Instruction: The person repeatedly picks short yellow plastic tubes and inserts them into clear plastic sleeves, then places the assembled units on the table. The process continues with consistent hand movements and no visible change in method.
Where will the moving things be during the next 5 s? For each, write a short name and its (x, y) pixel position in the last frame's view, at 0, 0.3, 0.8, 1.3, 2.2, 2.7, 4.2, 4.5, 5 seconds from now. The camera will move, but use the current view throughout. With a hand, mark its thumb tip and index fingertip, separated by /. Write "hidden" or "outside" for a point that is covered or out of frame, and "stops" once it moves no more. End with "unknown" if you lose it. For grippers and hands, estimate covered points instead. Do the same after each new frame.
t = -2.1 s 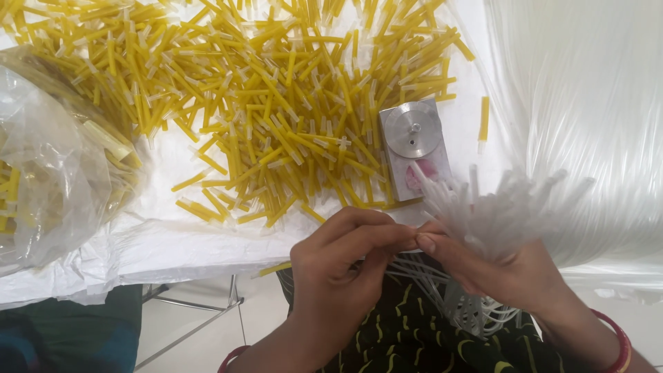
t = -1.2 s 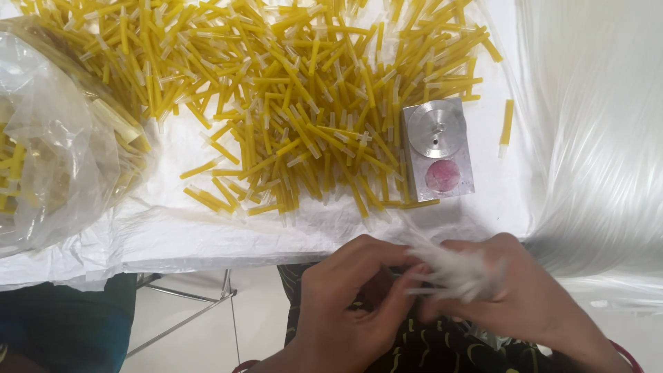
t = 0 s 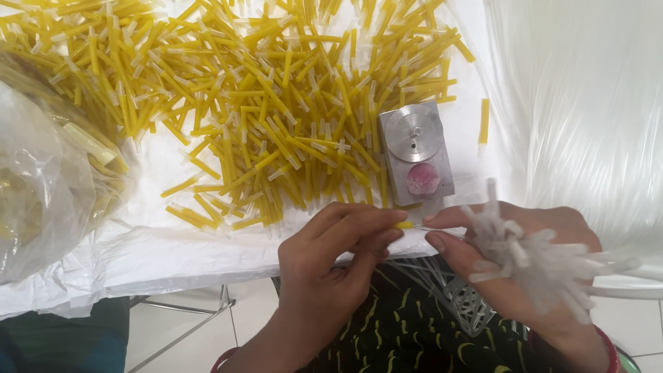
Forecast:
bundle of clear plastic tubes: (528, 261) (515, 254) (511, 249) (464, 244) (495, 209) (434, 273) (538, 259) (482, 254) (455, 232)
short yellow tube: hidden hidden hidden hidden (341, 208) (341, 208) (398, 229) (400, 229) (399, 240)
left hand: (391, 234)/(395, 213) (399, 234)/(397, 213) (401, 231)/(396, 212) (382, 229)/(393, 211) (369, 283)/(370, 272) (398, 281)/(396, 252) (403, 237)/(398, 223) (398, 234)/(395, 222) (386, 243)/(397, 230)
right hand: (446, 243)/(451, 223) (445, 246)/(446, 214) (437, 244)/(431, 217) (447, 238)/(430, 210) (442, 225)/(424, 215) (427, 286)/(419, 260) (494, 231)/(472, 211) (498, 240)/(431, 229) (421, 252)/(412, 237)

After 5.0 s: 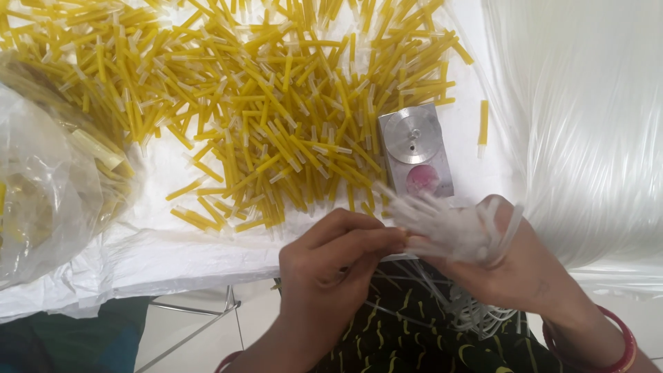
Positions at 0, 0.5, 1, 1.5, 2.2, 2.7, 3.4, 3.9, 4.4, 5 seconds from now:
bundle of clear plastic tubes: (456, 232) (474, 256) (508, 235) (487, 182) (523, 220) (535, 234) (526, 228) (493, 234) (471, 209) (504, 228)
short yellow tube: hidden hidden hidden (358, 175) (402, 208) (405, 206) (399, 211) (401, 210) (400, 216) hidden
left hand: (386, 243)/(396, 229) (375, 305)/(371, 286) (401, 268)/(398, 257) (340, 198)/(350, 178) (398, 214)/(397, 197) (403, 216)/(398, 198) (395, 220)/(394, 202) (393, 215)/(392, 199) (387, 225)/(398, 212) (398, 256)/(400, 239)
right hand: (421, 252)/(413, 237) (463, 262)/(438, 238) (444, 263)/(435, 242) (453, 190)/(464, 181) (446, 223)/(443, 210) (459, 227)/(444, 201) (457, 232)/(440, 200) (429, 233)/(427, 215) (418, 222)/(409, 203) (434, 247)/(426, 232)

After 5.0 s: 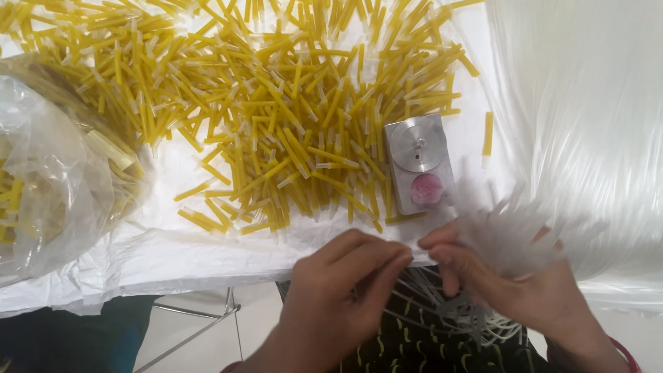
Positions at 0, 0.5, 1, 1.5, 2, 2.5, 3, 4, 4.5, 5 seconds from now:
bundle of clear plastic tubes: (508, 240) (545, 203) (528, 249) (489, 217) (458, 265) (519, 231) (532, 211) (498, 240) (489, 231) (438, 275)
short yellow tube: hidden (374, 220) (409, 231) (407, 235) (437, 363) (393, 271) (408, 237) (382, 272) (397, 288) (313, 250)
short yellow tube: hidden hidden hidden hidden hidden hidden hidden (408, 223) (409, 239) hidden
left hand: (403, 267)/(405, 250) (349, 224)/(358, 204) (406, 241)/(407, 224) (390, 236)/(400, 221) (386, 287)/(387, 274) (337, 199)/(361, 165) (342, 200)/(351, 177) (400, 233)/(401, 216) (392, 244)/(403, 229) (323, 348)/(321, 320)
right hand: (438, 257)/(430, 243) (467, 207)/(465, 187) (444, 244)/(441, 227) (427, 237)/(420, 236) (460, 263)/(437, 242) (455, 243)/(454, 228) (465, 211)/(459, 193) (431, 239)/(433, 213) (427, 244)/(425, 233) (430, 280)/(415, 271)

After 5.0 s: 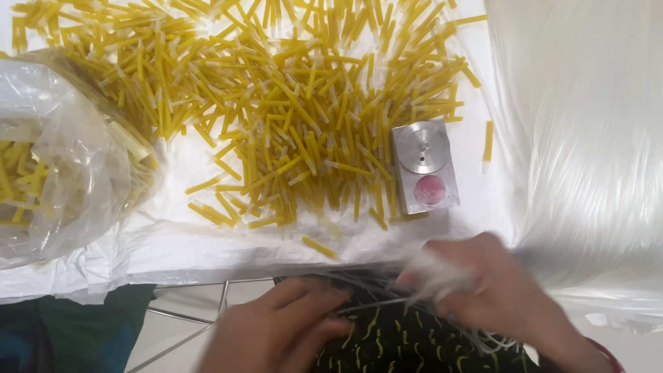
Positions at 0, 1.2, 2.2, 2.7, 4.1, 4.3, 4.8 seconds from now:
bundle of clear plastic tubes: (440, 276) (524, 234) (554, 216) (512, 264) (516, 226) (548, 201) (521, 221)
short yellow tube: hidden hidden (403, 241) (416, 240) hidden hidden hidden
left hand: (326, 344)/(324, 317) (425, 264)/(423, 250) (385, 247)/(391, 228) (412, 239)/(412, 225) (415, 242)/(412, 236) (429, 278)/(426, 250) (422, 225)/(419, 213)
right hand: (433, 280)/(417, 272) (456, 241)/(438, 234) (477, 222)/(477, 204) (452, 258)/(437, 241) (451, 256)/(447, 238) (470, 220)/(471, 220) (463, 240)/(455, 234)

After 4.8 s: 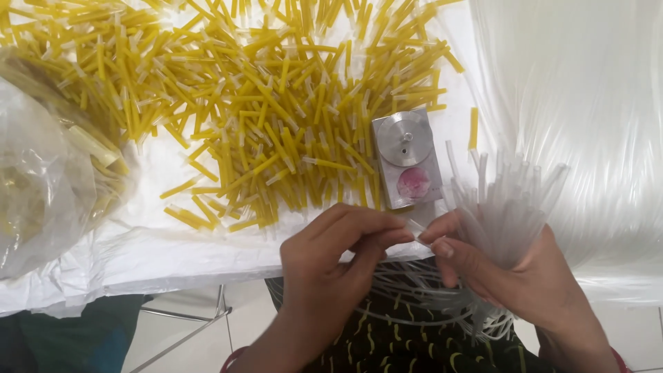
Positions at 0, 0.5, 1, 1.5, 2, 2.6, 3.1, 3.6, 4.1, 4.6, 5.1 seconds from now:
bundle of clear plastic tubes: (502, 218) (516, 200) (498, 235) (471, 209) (436, 266) (483, 189) (528, 240) (516, 244) (459, 213) (534, 220) (531, 193)
short yellow tube: (330, 164) (372, 193) (396, 219) (399, 223) hidden hidden hidden hidden hidden hidden hidden
short yellow tube: hidden hidden hidden hidden hidden (360, 197) (379, 215) (391, 222) (390, 221) hidden hidden
left hand: (398, 229)/(395, 218) (357, 194)/(356, 181) (394, 227)/(392, 212) (387, 235)/(396, 225) (389, 268)/(389, 245) (354, 228)/(372, 197) (373, 221)/(373, 199) (387, 232)/(385, 215) (380, 229)/(383, 215) (353, 299)/(352, 295) (336, 161)/(324, 159)
right hand: (444, 240)/(436, 233) (445, 203)/(447, 193) (430, 232)/(426, 211) (416, 232)/(415, 224) (421, 283)/(409, 257) (443, 200)/(452, 184) (433, 235)/(431, 221) (429, 230)/(430, 211) (410, 229)/(406, 216) (460, 226)/(450, 216) (459, 200)/(464, 186)

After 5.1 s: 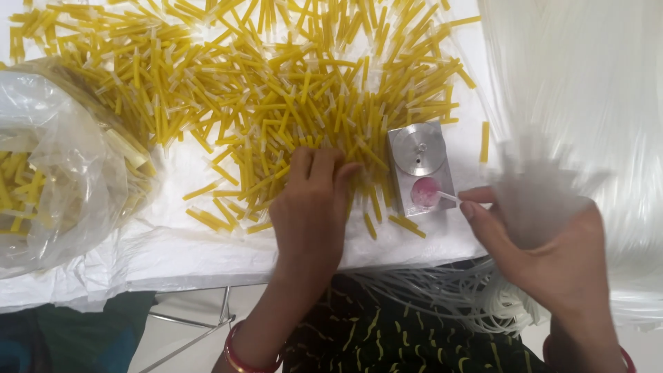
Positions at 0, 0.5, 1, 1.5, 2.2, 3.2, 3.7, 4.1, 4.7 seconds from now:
bundle of clear plastic tubes: (539, 205) (537, 228) (533, 241) (473, 213) (458, 262) (512, 265) (530, 269) (470, 261) (548, 215)
short yellow tube: hidden (399, 210) (409, 220) (410, 221) hidden hidden hidden hidden hidden
left hand: (355, 172)/(343, 170) (386, 215)/(391, 197) (409, 225)/(409, 208) (400, 227)/(410, 210) (398, 262)/(406, 244) (395, 238)/(399, 221) (407, 238)/(406, 225) (391, 239)/(406, 224) (372, 285)/(371, 282)
right hand: (471, 211)/(475, 198) (452, 229)/(449, 209) (447, 236)/(445, 220) (430, 227)/(427, 217) (438, 285)/(429, 265) (448, 255)/(439, 233) (444, 242)/(444, 229) (427, 240)/(427, 224) (483, 224)/(467, 217)

